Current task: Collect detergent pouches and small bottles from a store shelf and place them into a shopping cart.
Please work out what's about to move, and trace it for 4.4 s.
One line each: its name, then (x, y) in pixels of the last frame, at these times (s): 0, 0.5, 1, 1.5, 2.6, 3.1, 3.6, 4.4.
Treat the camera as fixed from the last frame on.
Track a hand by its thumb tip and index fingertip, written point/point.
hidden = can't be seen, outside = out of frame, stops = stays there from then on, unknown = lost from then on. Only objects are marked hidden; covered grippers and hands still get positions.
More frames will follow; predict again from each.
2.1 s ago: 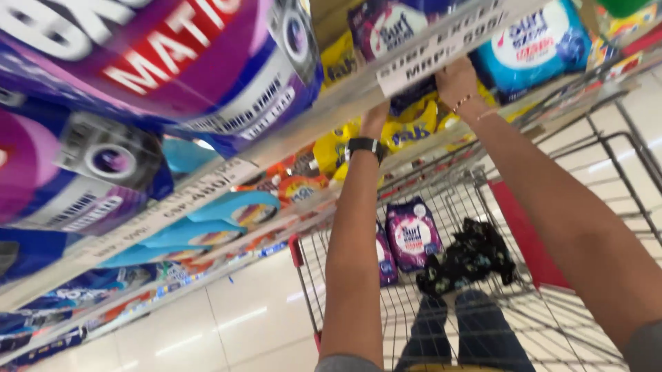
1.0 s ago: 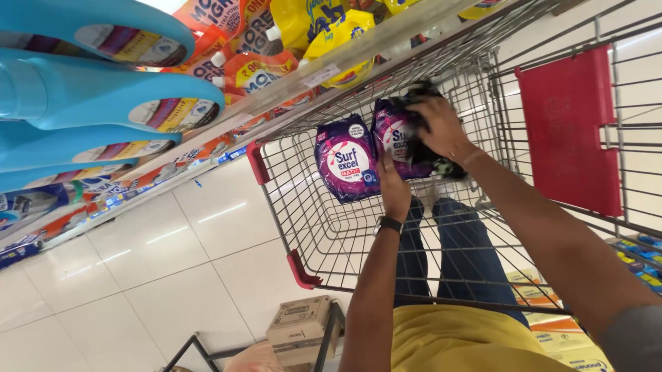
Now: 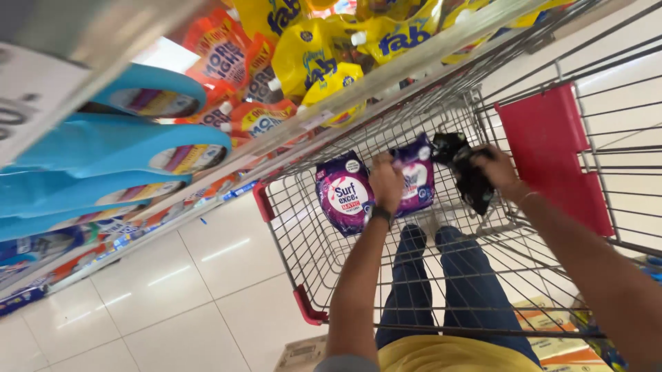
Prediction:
purple Surf Excel pouch: (411, 177) (500, 261) (473, 133) outside outside outside outside outside
black floral cloth: (465, 170) (440, 199) (430, 205) stops
left hand: (396, 161)/(390, 158) (465, 236)/(479, 234) (471, 170)/(460, 163) outside outside outside outside (361, 33)/(339, 7)
right hand: (473, 159)/(473, 150) (455, 217)/(420, 206) (444, 198)/(450, 125) outside outside outside outside outside

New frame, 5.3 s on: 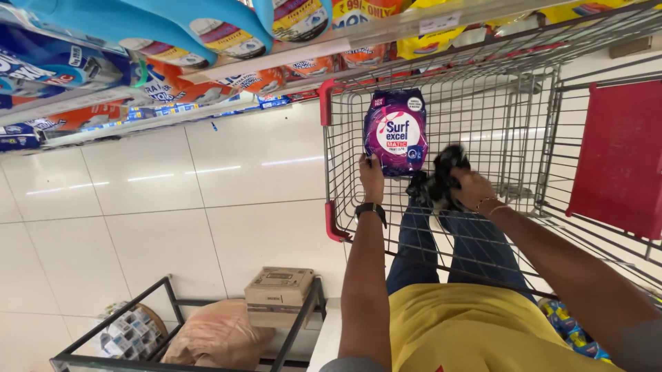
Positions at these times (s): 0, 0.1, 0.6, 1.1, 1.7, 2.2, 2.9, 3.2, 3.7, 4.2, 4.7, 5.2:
purple Surf Excel pouch: (396, 131) (393, 134) (391, 130) (402, 146) (471, 200) (433, 149) outside outside outside stops
purple Surf Excel pouch: hidden hidden hidden hidden (397, 153) (397, 153) (397, 153) (397, 153) (397, 153) (398, 136) (399, 153) (393, 141)
black floral cloth: (440, 181) (431, 151) (384, 155) (452, 196) (412, 147) (455, 191) (455, 191) (455, 191) (455, 191) (441, 187) (406, 127) (418, 178)
left hand: (375, 157)/(361, 153) (370, 153)/(366, 152) (349, 147)/(353, 146) (397, 146)/(380, 147) (440, 189)/(435, 183) (415, 145)/(410, 141) outside outside (397, 75)/(392, 51) (392, 169)/(372, 152) (371, 162)/(362, 157) (378, 156)/(366, 155)
right hand: (452, 193)/(451, 173) (437, 169)/(440, 149) (399, 188)/(390, 173) (463, 200)/(465, 189) (474, 152)/(459, 153) (426, 187)/(451, 116) outside outside (426, 53)/(415, 19) (447, 208)/(427, 186) (389, 148)/(381, 127) (425, 204)/(411, 193)

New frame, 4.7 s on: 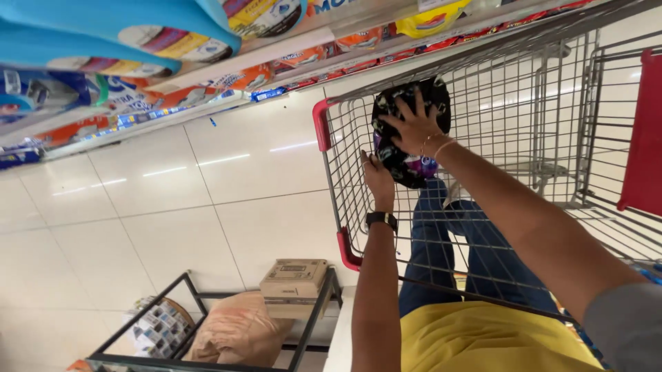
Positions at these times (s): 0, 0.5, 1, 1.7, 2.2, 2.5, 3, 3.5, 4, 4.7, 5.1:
purple Surf Excel pouch: (405, 150) (397, 135) (405, 137) (485, 191) (461, 187) (480, 140) outside outside outside outside outside
black floral cloth: (412, 119) (428, 175) (462, 170) (435, 106) (453, 190) (448, 145) stops
left hand: (374, 155)/(363, 150) (380, 147)/(367, 146) (414, 159)/(408, 156) (450, 171)/(434, 174) (464, 185)/(450, 183) (463, 149)/(447, 148) outside outside outside (377, 13)/outside (460, 156)/(459, 106)
right hand: (393, 139)/(381, 116) (434, 196)/(419, 185) (477, 172)/(481, 154) (483, 150)/(456, 151) (451, 177)/(443, 172) (484, 111)/(471, 91) outside outside outside outside (470, 161)/(477, 119)

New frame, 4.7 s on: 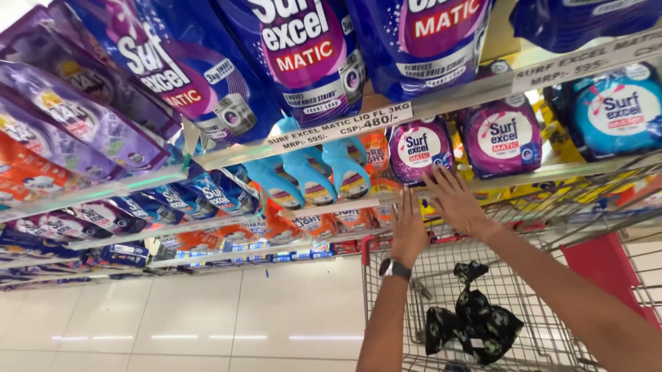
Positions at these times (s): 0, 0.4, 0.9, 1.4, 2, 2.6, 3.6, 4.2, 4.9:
wire shopping cart with red trim: (502, 300) (502, 300) (502, 300) (502, 300) (502, 300) (502, 300) (502, 300) (413, 344) (430, 365)
left hand: (419, 225)/(410, 190) (467, 306)/(459, 270) outside/(464, 345) outside/(470, 363) outside/(464, 366) outside outside outside outside
right hand: (428, 201)/(426, 174) (471, 306)/(467, 274) outside/(470, 365) outside outside outside outside outside outside

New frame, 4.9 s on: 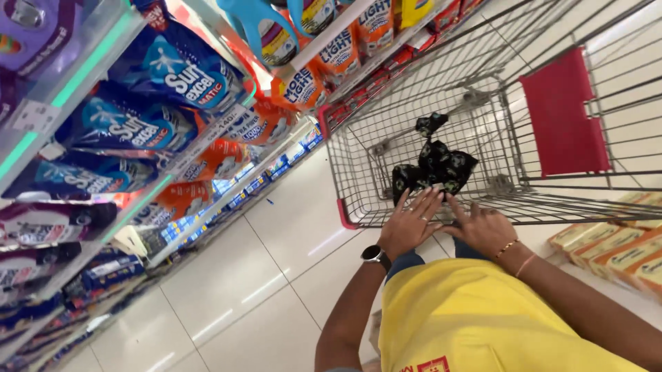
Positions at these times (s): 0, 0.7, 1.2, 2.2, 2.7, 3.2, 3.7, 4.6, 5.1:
wire shopping cart with red trim: (465, 150) (479, 119) (444, 71) stops
light blue detergent bottle: outside outside outside (413, 94) (405, 136) (379, 141) stops
light blue detergent bottle: outside outside outside outside outside outside outside (394, 121) (381, 126)
light blue detergent bottle: (312, 16) (312, 16) (312, 16) (312, 16) (312, 16) (312, 16) (312, 16) (312, 16) (261, 5)
left hand: (442, 226)/(440, 192) (445, 171)/(443, 152) (395, 89)/(378, 63) (420, 107)/(405, 76) (398, 143)/(400, 116) outside outside (394, 132)/(390, 118) (268, 7)/(225, 2)
right hand: (445, 233)/(451, 194) (450, 186)/(464, 178) (415, 111)/(420, 105) (412, 111)/(419, 84) (402, 149)/(408, 129) (354, 9)/outside outside (396, 133)/(393, 109) (304, 30)/outside

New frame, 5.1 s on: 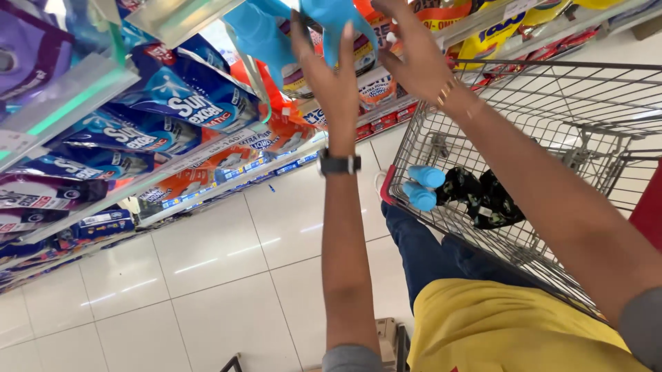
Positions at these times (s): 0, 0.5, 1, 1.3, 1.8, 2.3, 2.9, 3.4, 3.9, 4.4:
light blue detergent bottle: (343, 33) (514, 64) (452, 143) (427, 139) stops
light blue detergent bottle: hidden hidden hidden outside outside (482, 38) (446, 119) stops
light blue detergent bottle: hidden hidden hidden hidden hidden hidden outside outside outside (484, 85)
left hand: (348, 27)/(296, 6) (498, 84)/(502, 36) (440, 148)/(450, 129) (387, 73)/(364, 46) outside (480, 65)/(475, 13) (442, 124)/(442, 107) outside (412, 6)/outside (474, 98)/(479, 64)
right hand: (379, 56)/(380, 10) (487, 85)/(493, 68) (444, 152)/(450, 130) (441, 85)/(426, 69) outside (466, 67)/(500, 30) (444, 136)/(444, 112) outside (423, 13)/outside (474, 100)/(489, 70)

